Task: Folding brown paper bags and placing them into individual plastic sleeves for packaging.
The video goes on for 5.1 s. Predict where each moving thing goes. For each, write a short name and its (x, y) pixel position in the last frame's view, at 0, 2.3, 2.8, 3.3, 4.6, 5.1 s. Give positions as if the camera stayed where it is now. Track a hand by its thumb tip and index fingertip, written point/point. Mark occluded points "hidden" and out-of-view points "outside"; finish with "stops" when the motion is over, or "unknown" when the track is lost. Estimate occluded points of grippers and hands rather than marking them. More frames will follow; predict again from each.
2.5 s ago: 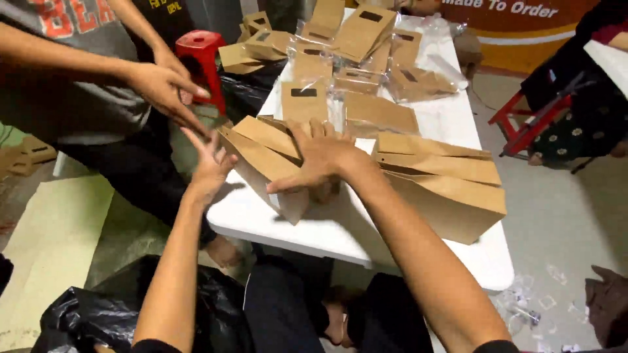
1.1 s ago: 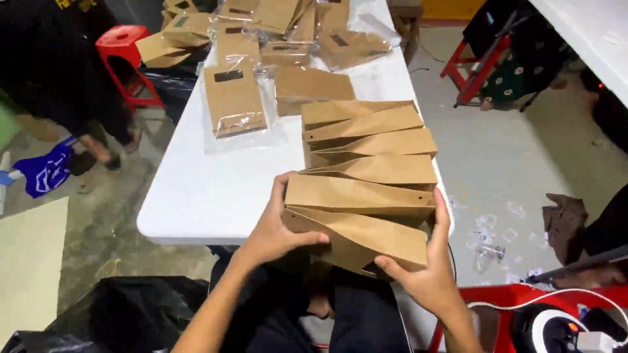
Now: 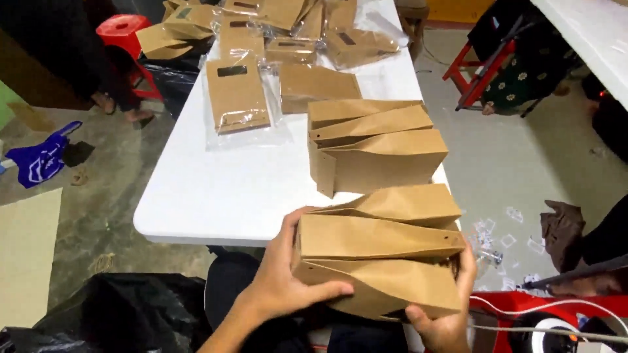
bunch of brown paper bags: (378, 252) (415, 232) (390, 215) (381, 190) (346, 178) (346, 178)
bunch of brown paper bags: hidden hidden outside outside (177, 176) (193, 164)
left hand: (350, 294)/(319, 209) (434, 319)/(393, 293) (313, 220)/(295, 133) (318, 201)/(306, 111) (172, 230)/(88, 147) (207, 208)/(135, 126)
right hand: (409, 308)/(458, 235) (453, 281)/(462, 263) (442, 229)/(445, 200) (417, 202)/(437, 164) (246, 204)/(259, 113) (255, 187)/(235, 105)

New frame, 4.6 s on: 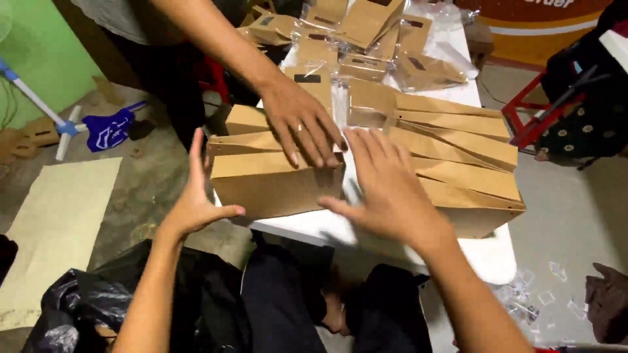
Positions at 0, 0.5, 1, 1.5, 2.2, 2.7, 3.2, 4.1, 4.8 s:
bunch of brown paper bags: (275, 169) (284, 161) (298, 149) (313, 156) (297, 140) (284, 148) stops
left hand: (246, 215)/(199, 133) (277, 202)/(235, 121) (292, 189)/(253, 122) (290, 195)/(248, 126) (275, 196)/(262, 161) (260, 204)/(239, 176) (248, 202)/(207, 136) (246, 190)/(201, 136) (147, 148)/(138, 130)
right hand: (322, 205)/(350, 128) (323, 191)/(319, 117) (337, 178)/(333, 115) (286, 326)/(292, 294) unknown

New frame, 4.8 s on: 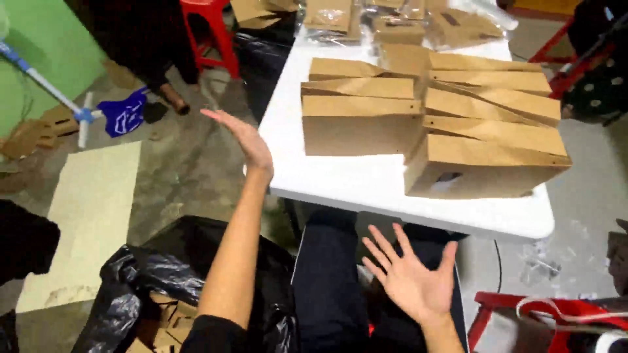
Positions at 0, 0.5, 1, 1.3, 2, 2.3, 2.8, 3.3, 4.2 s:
left hand: (224, 125)/(207, 110) (288, 124)/(296, 122) (326, 143)/(275, 94) (326, 144)/(277, 98) (339, 299)/(308, 265) (343, 296)/(329, 260) (95, 226)/(94, 209) (131, 243)/(131, 225) (189, 287)/(200, 251)
right hand: (447, 243)/(393, 224) (351, 280)/(353, 263) (350, 271)/(349, 257) (351, 272)/(349, 258) (354, 282)/(351, 260) (356, 280)/(353, 259) (367, 269)/(371, 246) (363, 264)/(368, 241) (259, 293)/(245, 254)

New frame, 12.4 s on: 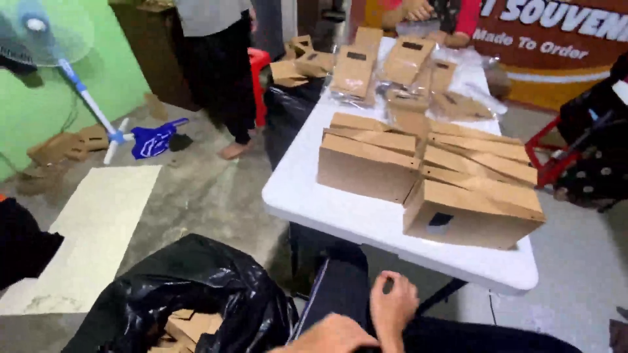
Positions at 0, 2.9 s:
left hand: (351, 344)/(367, 334) (284, 177)/(269, 174)
right hand: (381, 280)/(382, 279) (305, 324)/(317, 337)

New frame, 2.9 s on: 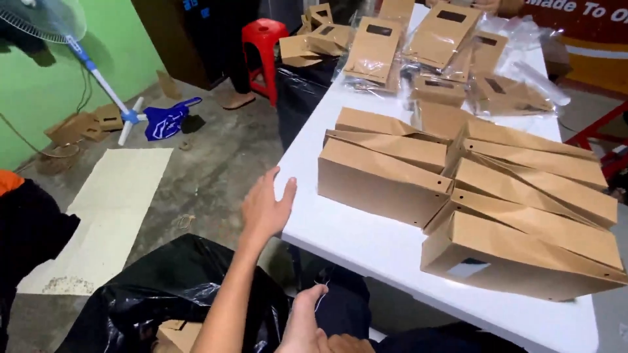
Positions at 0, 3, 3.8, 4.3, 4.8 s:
bundle of twine: hidden hidden (143, 25) (172, 86) (267, 142)
left hand: (294, 179)/(278, 172) (203, 129)/(219, 127) (123, 85)/(156, 86) (118, 82)/(155, 55) (256, 115)/(265, 106)
right hand: (314, 335)/(327, 347) (320, 280)/(306, 338) (327, 290)/(304, 292) (342, 318)/(317, 314) (324, 344)/(322, 328)

